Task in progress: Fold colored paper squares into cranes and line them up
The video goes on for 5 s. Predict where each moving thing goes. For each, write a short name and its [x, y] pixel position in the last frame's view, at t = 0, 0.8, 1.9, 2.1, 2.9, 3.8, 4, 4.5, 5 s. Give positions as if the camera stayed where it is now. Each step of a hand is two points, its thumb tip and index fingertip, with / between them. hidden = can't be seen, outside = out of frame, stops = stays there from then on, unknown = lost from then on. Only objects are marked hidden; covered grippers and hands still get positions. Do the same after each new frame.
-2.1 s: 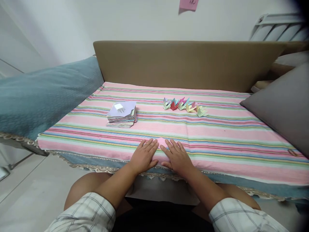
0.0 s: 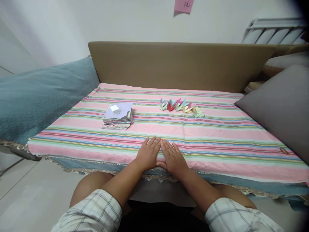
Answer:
left hand: [163, 162]/[163, 142] [156, 145]/[159, 142] [157, 148]/[162, 142] [156, 148]/[161, 140] [157, 149]/[160, 140] [159, 148]/[160, 140] [157, 148]/[158, 139] [140, 141]/[145, 134] [158, 150]/[158, 147]
right hand: [157, 161]/[160, 144] [156, 162]/[159, 145] [156, 160]/[159, 144] [156, 159]/[160, 144] [162, 161]/[162, 147] [158, 162]/[159, 146] [159, 161]/[159, 146] [159, 161]/[158, 146] [162, 150]/[161, 147]

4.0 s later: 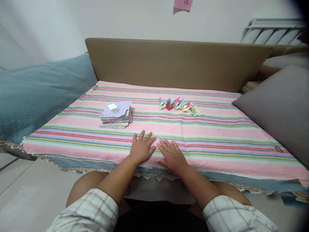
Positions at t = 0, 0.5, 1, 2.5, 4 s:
left hand: [156, 146]/[156, 138] [138, 140]/[143, 133] [156, 149]/[156, 146] [155, 145]/[152, 147] [149, 146]/[153, 145]
right hand: [157, 160]/[157, 145] [157, 160]/[157, 145] [160, 148]/[159, 146] [160, 145]/[162, 148] [163, 144]/[160, 143]

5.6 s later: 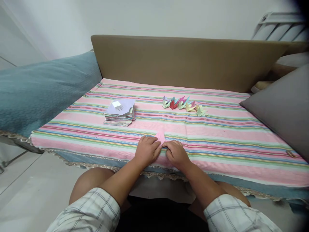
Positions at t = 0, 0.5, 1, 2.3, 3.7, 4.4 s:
right hand: [168, 150]/[162, 148] [168, 144]/[163, 143] [165, 148]/[163, 145] [165, 144]/[165, 147] [169, 144]/[165, 142] [170, 151]/[163, 144]

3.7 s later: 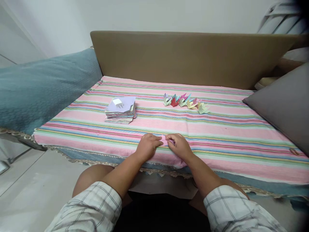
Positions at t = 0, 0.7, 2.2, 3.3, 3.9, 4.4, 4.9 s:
left hand: [160, 144]/[163, 144] [160, 144]/[163, 143] [154, 149]/[161, 145] [160, 143]/[162, 138] [159, 140]/[158, 126] [163, 152]/[166, 142] [161, 145]/[163, 141]
right hand: [170, 141]/[166, 139] [171, 148]/[164, 142] [165, 151]/[161, 143] [167, 143]/[163, 140] [164, 137]/[165, 138] [168, 133]/[168, 130] [167, 144]/[164, 142]

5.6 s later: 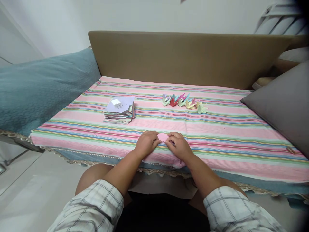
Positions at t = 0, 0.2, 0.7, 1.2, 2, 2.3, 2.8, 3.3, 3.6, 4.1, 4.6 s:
left hand: [161, 142]/[158, 143] [161, 140]/[158, 142] [161, 139]/[157, 142] [160, 140]/[157, 142] [158, 139]/[163, 139] [157, 140]/[163, 139] [158, 142]/[161, 138] [162, 144]/[164, 141] [164, 151]/[166, 143] [158, 144]/[162, 144] [160, 144]/[161, 142]
right hand: [166, 141]/[166, 144] [166, 141]/[166, 143] [166, 139]/[167, 143] [164, 140]/[167, 141] [170, 141]/[166, 138] [174, 141]/[168, 136] [167, 143]/[164, 145] [168, 139]/[164, 138] [168, 138]/[163, 137] [166, 141]/[165, 141] [166, 141]/[162, 141]

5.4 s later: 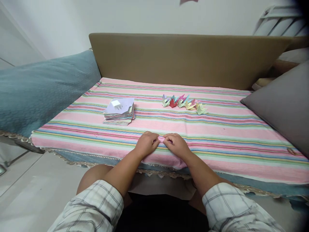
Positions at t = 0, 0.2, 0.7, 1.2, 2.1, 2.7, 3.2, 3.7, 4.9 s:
left hand: [160, 141]/[158, 144] [159, 140]/[157, 144] [159, 140]/[157, 144] [156, 140]/[161, 142] [152, 141]/[156, 142] [162, 150]/[165, 141] [162, 149]/[165, 141] [163, 147]/[166, 141] [160, 140]/[160, 137]
right hand: [165, 141]/[166, 145] [165, 140]/[166, 144] [165, 141]/[165, 142] [168, 141]/[165, 141] [170, 144]/[162, 143] [169, 144]/[160, 143] [175, 142]/[169, 142] [166, 144]/[164, 143] [163, 138]/[162, 137]

